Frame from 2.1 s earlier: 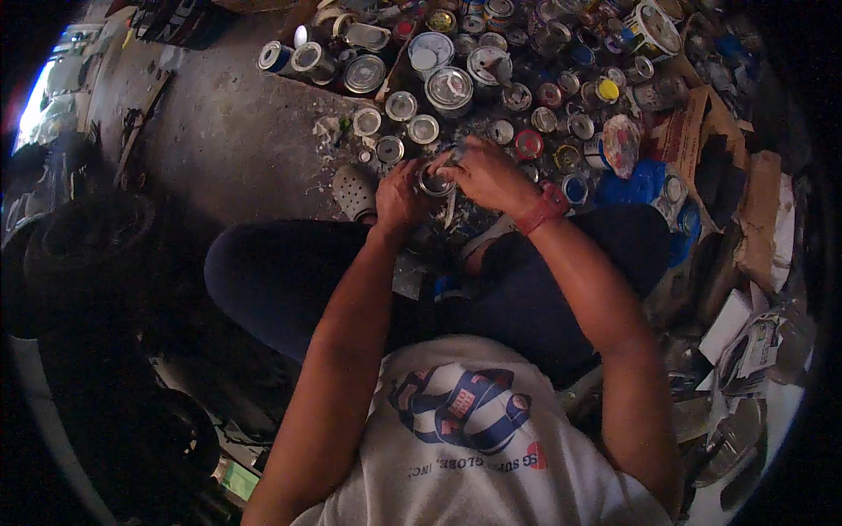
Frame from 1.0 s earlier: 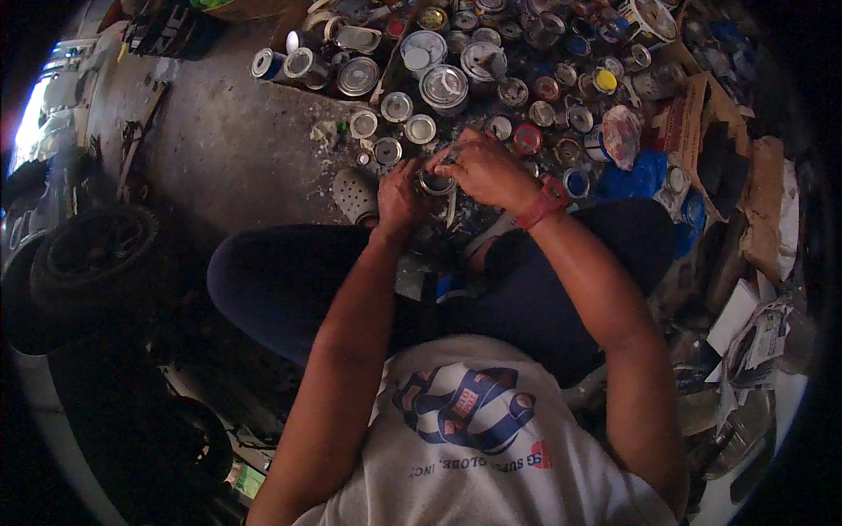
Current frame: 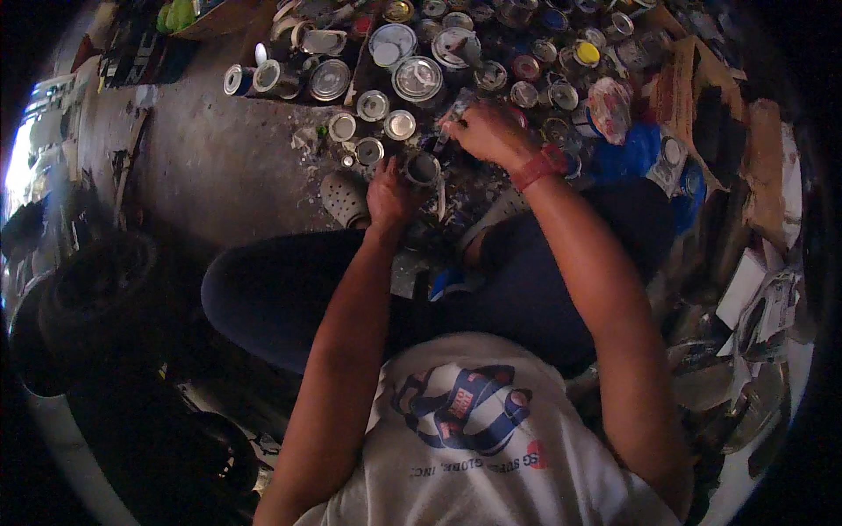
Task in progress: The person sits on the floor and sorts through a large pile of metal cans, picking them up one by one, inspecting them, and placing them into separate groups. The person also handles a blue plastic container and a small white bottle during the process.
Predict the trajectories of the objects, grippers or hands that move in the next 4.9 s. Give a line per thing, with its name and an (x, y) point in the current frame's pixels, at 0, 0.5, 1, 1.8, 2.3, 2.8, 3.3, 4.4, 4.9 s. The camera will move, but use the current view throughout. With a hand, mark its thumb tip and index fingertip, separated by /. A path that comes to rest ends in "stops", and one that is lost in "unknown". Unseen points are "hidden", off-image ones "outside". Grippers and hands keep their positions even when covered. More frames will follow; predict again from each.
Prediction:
small ribbed metal paint can: (420, 171) (419, 159) (416, 156) (416, 149) (413, 149) (407, 159) (406, 151) (413, 78) (413, 78)
paint-stained stirring spatula: (454, 116) (444, 122) (442, 113) (440, 108) (441, 109) (442, 109) (439, 128) (459, 138) (455, 127)
left hand: (428, 188)/(401, 158) (418, 179)/(399, 151) (412, 171)/(397, 140) (398, 171)/(397, 127) (399, 174)/(399, 124) (409, 178)/(393, 142) (416, 170)/(388, 144) (381, 91)/(377, 79) (384, 64)/(393, 59)
right hand: (443, 122)/(459, 123) (441, 131)/(454, 132) (438, 124)/(454, 128) (436, 120)/(453, 123) (437, 118)/(452, 122) (435, 118)/(453, 122) (433, 140)/(455, 139) (452, 141)/(468, 131) (450, 142)/(464, 132)

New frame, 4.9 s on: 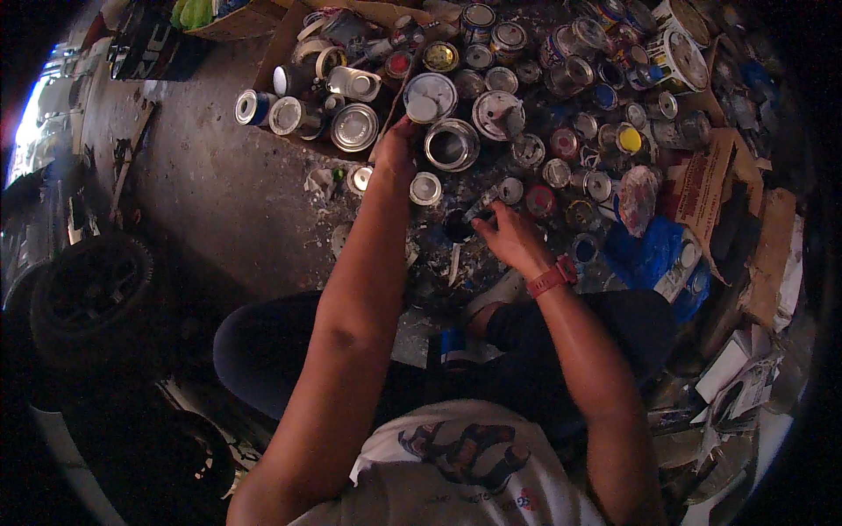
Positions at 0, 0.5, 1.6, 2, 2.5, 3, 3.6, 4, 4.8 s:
small round can lid: (421, 110) (417, 113) (447, 146) stops
left hand: (416, 117)/(426, 110) (401, 118)/(407, 119) (405, 176)/(405, 142) (316, 238)/(304, 191) (292, 221)/(282, 184) (359, 242)/(363, 223) (399, 227)/(367, 206) (390, 208)/(367, 218) (398, 213)/(372, 220)
right hand: (476, 221)/(491, 209) (471, 221)/(486, 212) (465, 225)/(469, 222) (472, 226)/(469, 221) (477, 211)/(477, 207) (477, 202)/(501, 193) (476, 207)/(500, 190) (478, 206)/(496, 187) (475, 207)/(495, 185)

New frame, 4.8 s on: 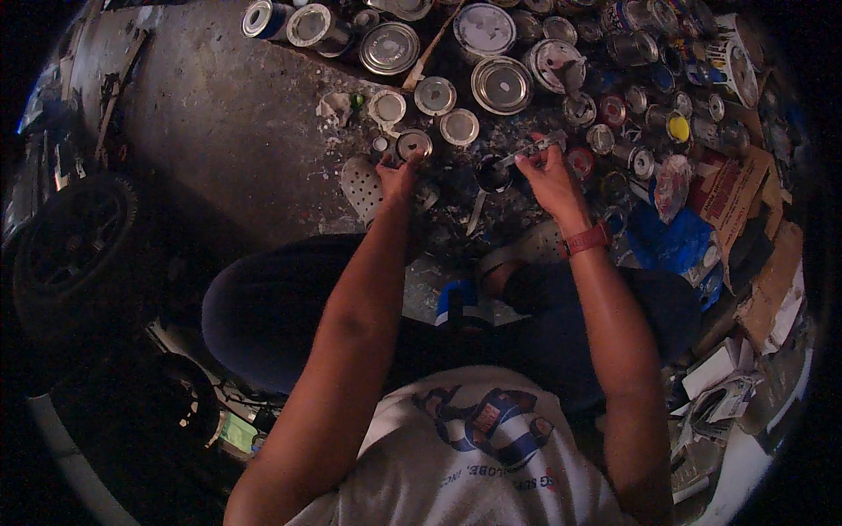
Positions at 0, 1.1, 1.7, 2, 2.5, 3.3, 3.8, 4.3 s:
paint-stained stirring spatula: (529, 150) (529, 152) (526, 150) (525, 151) (526, 151) (500, 164) (513, 160) (524, 157)
left hand: (418, 150)/(385, 154) (405, 140)/(401, 146) (415, 140)/(405, 137) (410, 136)/(402, 141) (411, 135)/(402, 141) (415, 153)/(410, 150) (307, 131)/(297, 102) (353, 157)/(351, 110)
right hand: (515, 157)/(536, 137) (515, 159)/(535, 137) (515, 156)/(526, 146) (514, 156)/(525, 148) (516, 152)/(523, 149) (490, 186)/(486, 178) (485, 170)/(483, 163) (538, 179)/(542, 174)

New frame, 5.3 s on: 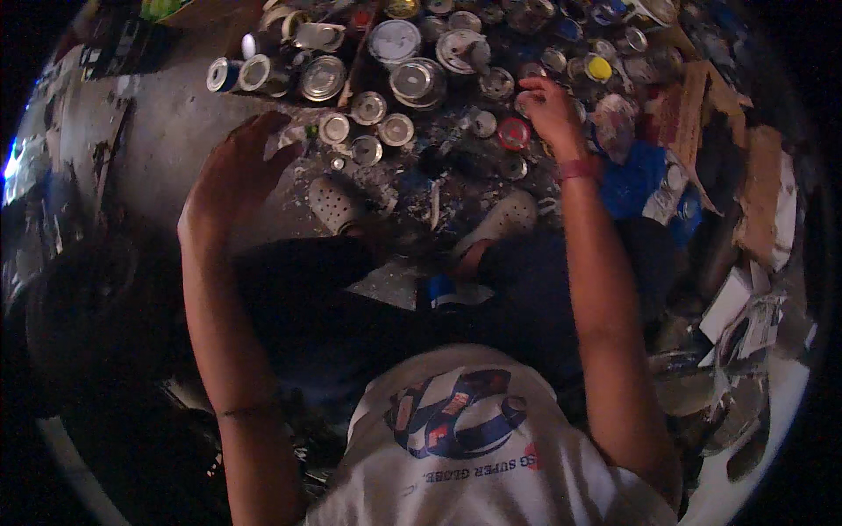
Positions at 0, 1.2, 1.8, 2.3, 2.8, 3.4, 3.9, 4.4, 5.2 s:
silver can with white-stained rim: (334, 129) (334, 129) (336, 130) (325, 144) (362, 116) (439, 141) (436, 131) (430, 133) (424, 143)
left hand: (292, 145)/(281, 120) (259, 147)/(251, 127) (336, 158)/(332, 135) (333, 160)/(324, 150) (371, 150)/(356, 134) (417, 180)/(417, 163) (418, 169)/(420, 151) (416, 164)/(418, 144) (411, 166)/(407, 151)
right hand: (523, 95)/(521, 85) (521, 88)/(521, 77) (542, 48)/(535, 32) (514, 47)/(509, 35) (419, 149)/(402, 79) (456, 155)/(454, 90) (451, 149)/(450, 83) (452, 152)/(445, 88) (442, 175)/(442, 106)

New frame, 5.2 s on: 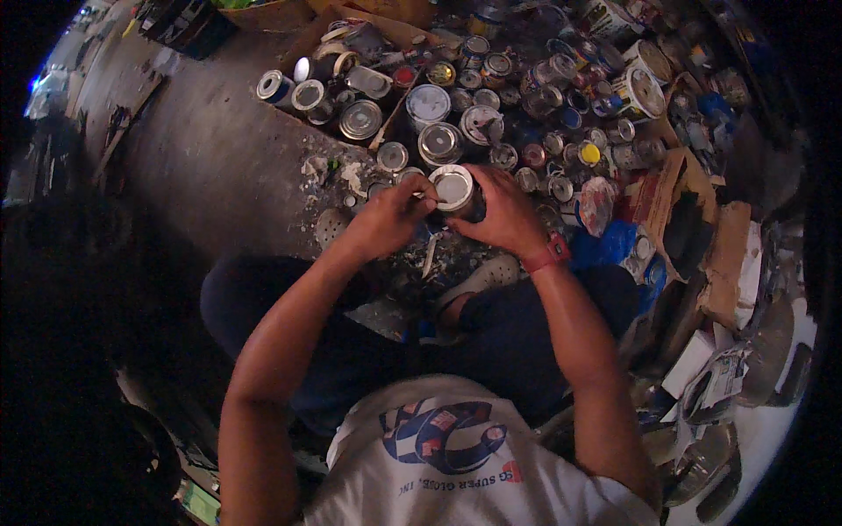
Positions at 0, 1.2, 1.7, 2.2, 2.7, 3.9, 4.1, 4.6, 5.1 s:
silver can with white-stained rim: (451, 191) (426, 98) (426, 96) (426, 96) (426, 96) hidden hidden hidden hidden
gold-topped can with pale label: (441, 75) (441, 75) (444, 79) (479, 60) (477, 195) (474, 206) (475, 195) (479, 202) (480, 200)
left hand: (432, 209)/(431, 196) (474, 249)/(475, 201) (461, 243)/(462, 195) (455, 227)/(451, 187) (404, 164)/(392, 139) (459, 234)/(463, 177) (455, 223)/(452, 169) (455, 234)/(450, 169) (445, 235)/(465, 170)
right hand: (454, 222)/(466, 166) (450, 108)/(445, 73) (451, 90)/(443, 62) (478, 65)/(496, 36) (475, 189)/(502, 153) (476, 222)/(462, 149) (469, 219)/(515, 152) (473, 228)/(497, 194) (473, 223)/(489, 189)

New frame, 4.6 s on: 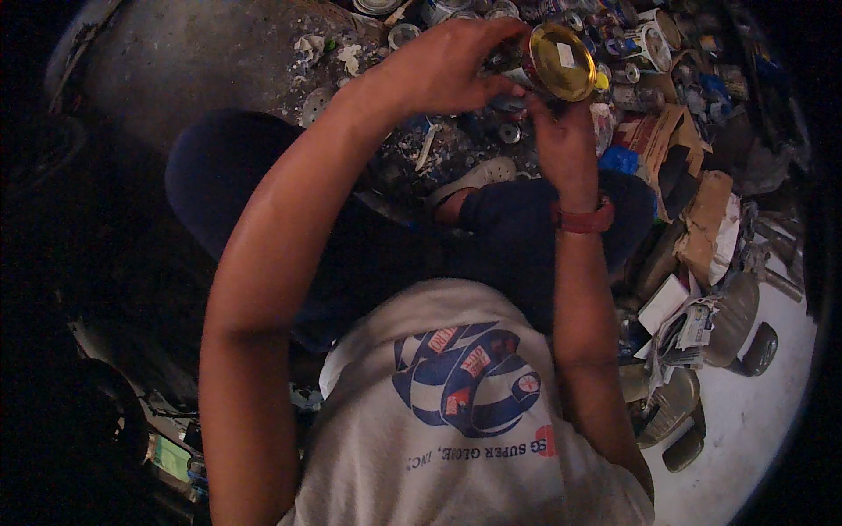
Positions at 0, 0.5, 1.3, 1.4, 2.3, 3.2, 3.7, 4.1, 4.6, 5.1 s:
gold-topped can with pale label: (542, 66) (537, 67) (508, 72) (511, 73) (520, 87) (525, 85) stops
left hand: (516, 90)/(522, 26) (497, 94)/(535, 33) (482, 81)/(509, 42) (483, 87)/(510, 45) (486, 95)/(505, 40) (491, 85)/(517, 33) (486, 84)/(516, 25) (484, 87)/(516, 23) (484, 92)/(516, 21) (475, 95)/(506, 32)
right hand: (528, 93)/(552, 68) (523, 91)/(541, 63) (504, 95)/(514, 70) (506, 92)/(517, 64) (521, 89)/(538, 55) (521, 83)/(535, 50) (519, 80)/(537, 49) (519, 82)/(536, 51) (523, 81)/(536, 50) (525, 93)/(533, 62)

